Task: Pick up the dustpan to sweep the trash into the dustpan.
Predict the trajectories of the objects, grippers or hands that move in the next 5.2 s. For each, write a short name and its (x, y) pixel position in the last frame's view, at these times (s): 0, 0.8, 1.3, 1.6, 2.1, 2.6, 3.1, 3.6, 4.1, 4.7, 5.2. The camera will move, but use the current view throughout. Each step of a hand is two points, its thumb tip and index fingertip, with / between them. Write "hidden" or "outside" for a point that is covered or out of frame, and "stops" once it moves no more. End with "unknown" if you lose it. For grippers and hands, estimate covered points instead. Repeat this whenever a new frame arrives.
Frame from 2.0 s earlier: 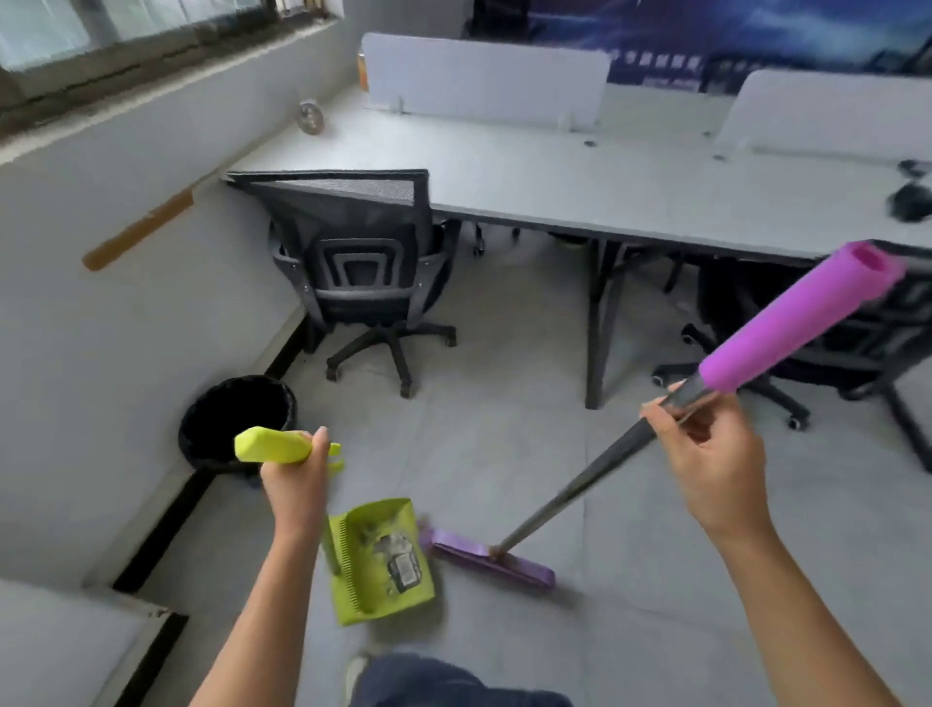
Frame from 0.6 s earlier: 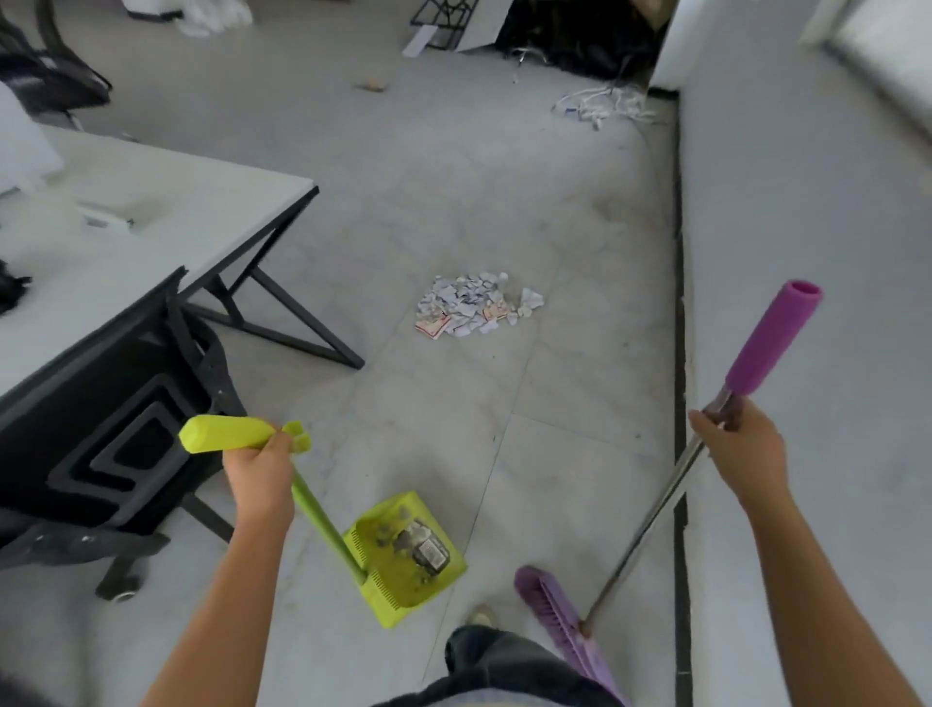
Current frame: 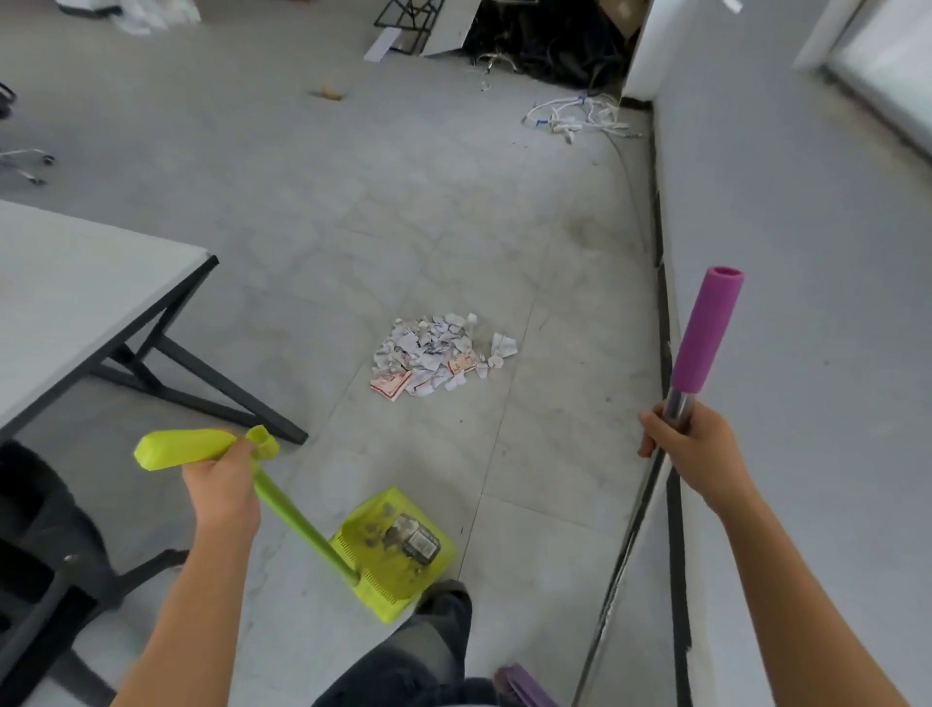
green long-handled dustpan: (376, 557) (408, 314) (415, 282) (415, 269) (396, 264) (357, 279) (362, 279) (371, 273) (376, 277) (373, 287) (368, 285)
purple broom with metal pole: (641, 510) (524, 150) (445, 131) (450, 177) (466, 211) (434, 248) (461, 254) (465, 239) (468, 251) (483, 272) (479, 236)
pile of paper scraps: (434, 354) (434, 354) (434, 354) (434, 354) (434, 354) (434, 354) (434, 354) (434, 354) (434, 354) (419, 259) (412, 255)
left hand: (249, 445)/(241, 441) (329, 276)/(332, 259) (342, 268)/(335, 244) (344, 256)/(338, 234) (327, 250)/(321, 229) (307, 272)/(296, 259) (325, 264)/(313, 251) (339, 248)/(320, 252) (323, 243)/(312, 250) stops
right hand: (641, 412)/(649, 433) (515, 103)/(517, 112) (416, 103)/(424, 110) (450, 177)/(452, 179) (483, 215)/(480, 216) (468, 266)/(458, 260) (514, 253)/(495, 255) (503, 247)/(493, 243) (506, 265)/(501, 269) (537, 273)/(518, 272) (520, 247)/(513, 240)

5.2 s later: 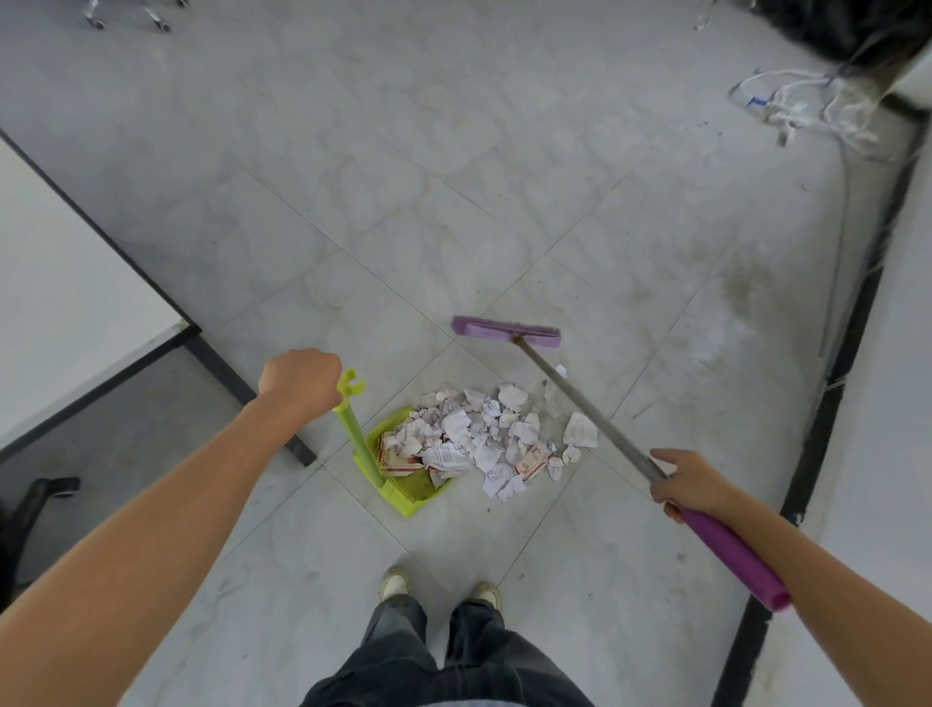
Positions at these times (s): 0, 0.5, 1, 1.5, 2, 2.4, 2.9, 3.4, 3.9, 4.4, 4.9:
green long-handled dustpan: (384, 478) (384, 470) (381, 476) (381, 479) (377, 483) (380, 482) (381, 477) (382, 478) (384, 494) (407, 546) (405, 605)
purple broom with metal pole: (600, 421) (573, 448) (559, 453) (526, 465) (562, 480) (648, 433) (634, 474) (521, 509) (571, 495) (541, 413) (576, 448)
pile of paper scraps: (478, 436) (478, 436) (470, 446) (462, 458) (457, 471) (466, 466) (466, 466) (437, 480) (442, 492) (442, 492) (441, 549)
left hand: (329, 386)/(319, 388) (331, 374)/(315, 369) (329, 371)/(315, 365) (328, 369)/(319, 371) (327, 373)/(311, 371) (331, 374)/(312, 373) (340, 371)/(323, 368) (346, 371)/(334, 363) (342, 390)/(325, 384) (303, 501)/(287, 494) (260, 584)/(235, 585)
right hand: (663, 499)/(656, 453) (601, 509)/(597, 499) (616, 525)/(604, 503) (570, 504)/(566, 500) (679, 532)/(616, 493) (691, 469)/(698, 464) (661, 509)/(669, 513) (579, 579)/(561, 561) (667, 595)/(604, 516) (579, 447)/(582, 442) (658, 480)/(624, 462)

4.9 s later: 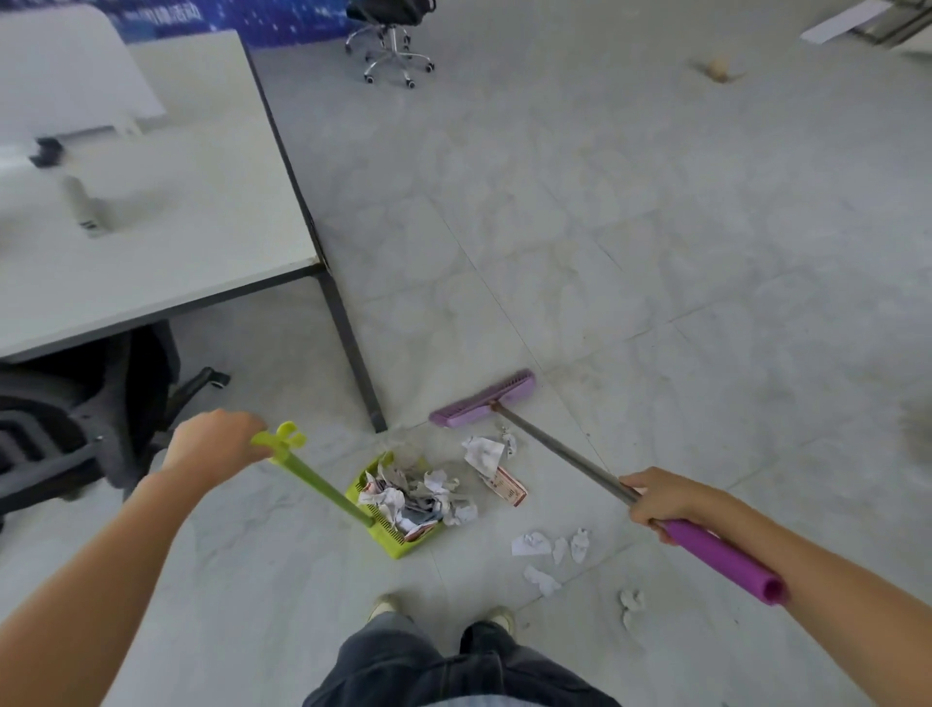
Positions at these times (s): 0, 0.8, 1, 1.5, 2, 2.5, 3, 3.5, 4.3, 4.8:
green long-handled dustpan: (371, 519) (368, 466) (366, 457) (358, 453) (357, 455) (363, 451) (364, 457) (340, 470) (270, 504) (250, 514)
purple broom with metal pole: (578, 461) (626, 612) (629, 647) (532, 606) (495, 500) (451, 491) hidden hidden (447, 551) (375, 493)
pile of paper scraps: (422, 497) (419, 482) (407, 473) (407, 473) (366, 457) (397, 459) (395, 474) (392, 488) (316, 513) (284, 517)
left hand: (276, 437)/(263, 432) (346, 357)/(345, 347) (364, 349)/(360, 342) (367, 350)/(357, 345) (366, 354)/(361, 349) (369, 357)/(364, 352) (369, 355)/(361, 350) (342, 371)/(329, 367) (265, 402)/(261, 400) (242, 418)/(245, 414)
right hand: (650, 519)/(627, 496) outside/(689, 685) outside (514, 642)/(529, 627) (526, 586)/(556, 575) (439, 545)/(447, 535) unknown

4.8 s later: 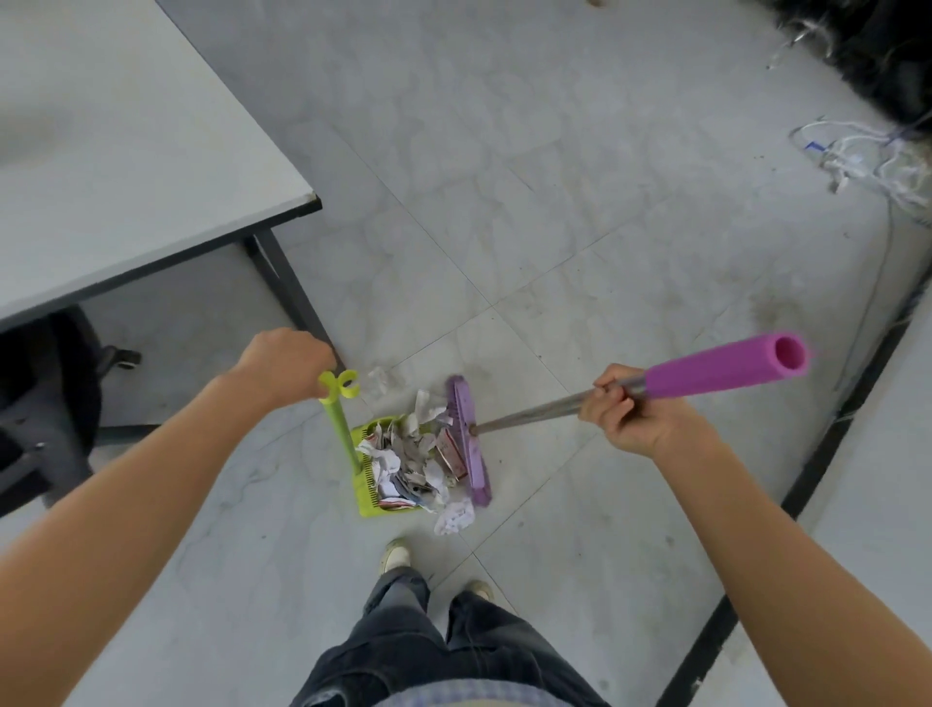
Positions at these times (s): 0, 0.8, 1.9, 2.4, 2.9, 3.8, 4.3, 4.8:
green long-handled dustpan: (360, 469) (384, 537) (271, 527) (252, 526) (249, 527) (219, 555) (156, 592) (147, 615)
purple broom with metal pole: (553, 410) (517, 418) (567, 569) (438, 591) (321, 604) (466, 667) (411, 670) (442, 571)
pile of paper scraps: (412, 461) (430, 504) (321, 533) (309, 535) (298, 537) (315, 527) (273, 545) (245, 572)
left hand: (325, 376)/(318, 373) (306, 455)/(289, 449) (220, 408)/(210, 403) (231, 401)/(222, 397) (235, 403)/(224, 402) (183, 418)/(173, 414) (102, 447)/(90, 442) (74, 491)/(56, 491)
right hand: (601, 400)/(595, 384) (562, 448)/(560, 447) (615, 653)/(604, 620) (438, 674)/(437, 660) (325, 638)/(339, 637) (512, 689)/outside outside/(462, 571) (484, 576)/(429, 595)

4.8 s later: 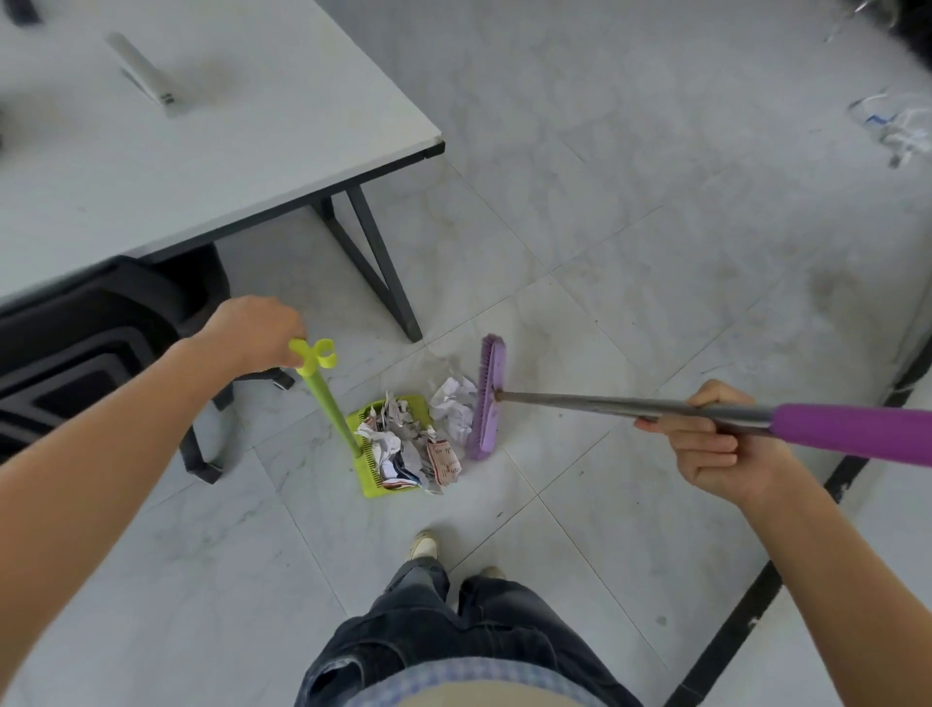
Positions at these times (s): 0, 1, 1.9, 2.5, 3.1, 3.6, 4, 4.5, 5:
green long-handled dustpan: (360, 453) (380, 475) (370, 471) (376, 484) (364, 481) (350, 486) (350, 482) (351, 480) (355, 473)
purple broom with metal pole: (619, 407) (576, 417) (511, 390) (592, 437) (538, 418) (525, 368) (486, 374) (469, 352) (466, 345)
pile of paper scraps: (414, 440) (426, 455) (417, 453) (417, 453) (417, 453) (417, 453) (417, 453) (389, 463) (386, 459)
left hand: (310, 350)/(292, 352) (318, 378)/(307, 380) (319, 375)/(308, 371) (317, 375)/(306, 372) (314, 375)/(305, 371) (306, 378)/(298, 379) (309, 376)/(300, 376) (337, 355)/(320, 346) (358, 410)/(338, 386)
right hand: (657, 408)/(609, 424) (602, 423)/(600, 423) (540, 424)/(547, 413) (628, 450)/(645, 446) (563, 435)/(567, 433) (525, 348)/(535, 344) (491, 307)/(502, 347) (481, 273)/(487, 304) (471, 270)/(481, 300)

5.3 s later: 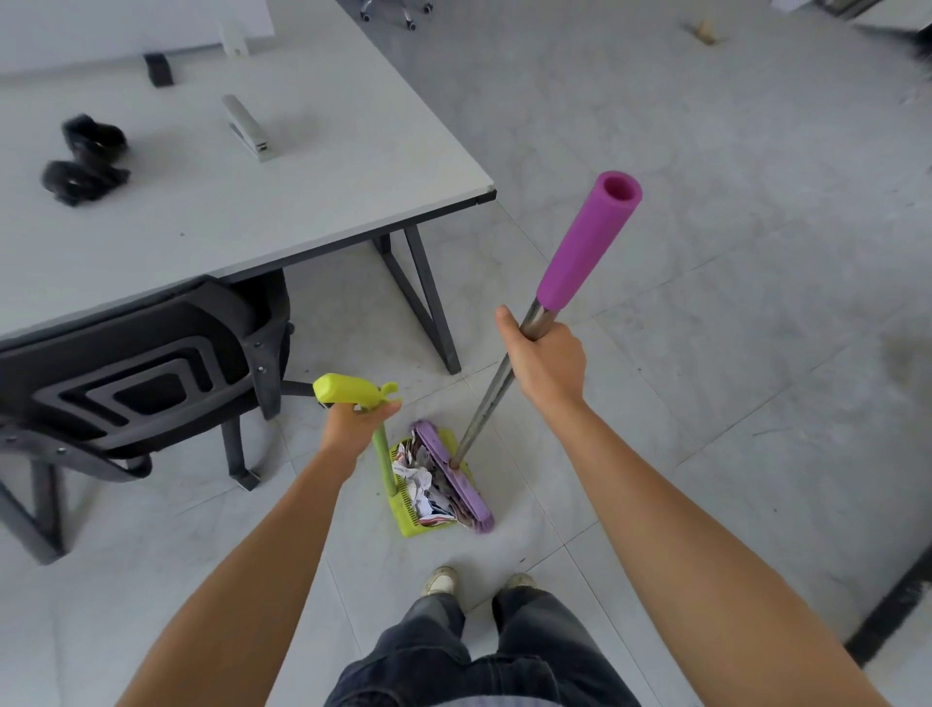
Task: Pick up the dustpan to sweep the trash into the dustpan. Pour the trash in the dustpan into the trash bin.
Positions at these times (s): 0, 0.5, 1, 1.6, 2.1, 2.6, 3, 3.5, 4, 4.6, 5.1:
green long-handled dustpan: (395, 493) (469, 575) outside outside outside outside hidden hidden hidden hidden hidden
purple broom with metal pole: (505, 373) (549, 388) (409, 695) hidden hidden hidden hidden hidden hidden hidden hidden
pile of paper scraps: (427, 484) (501, 542) outside outside outside outside outside hidden hidden hidden hidden
left hand: (399, 402)/(392, 403) (366, 474)/(367, 500) outside outside unknown
right hand: (501, 302)/(526, 354) (493, 285)/(570, 330) outside/(385, 661) unknown

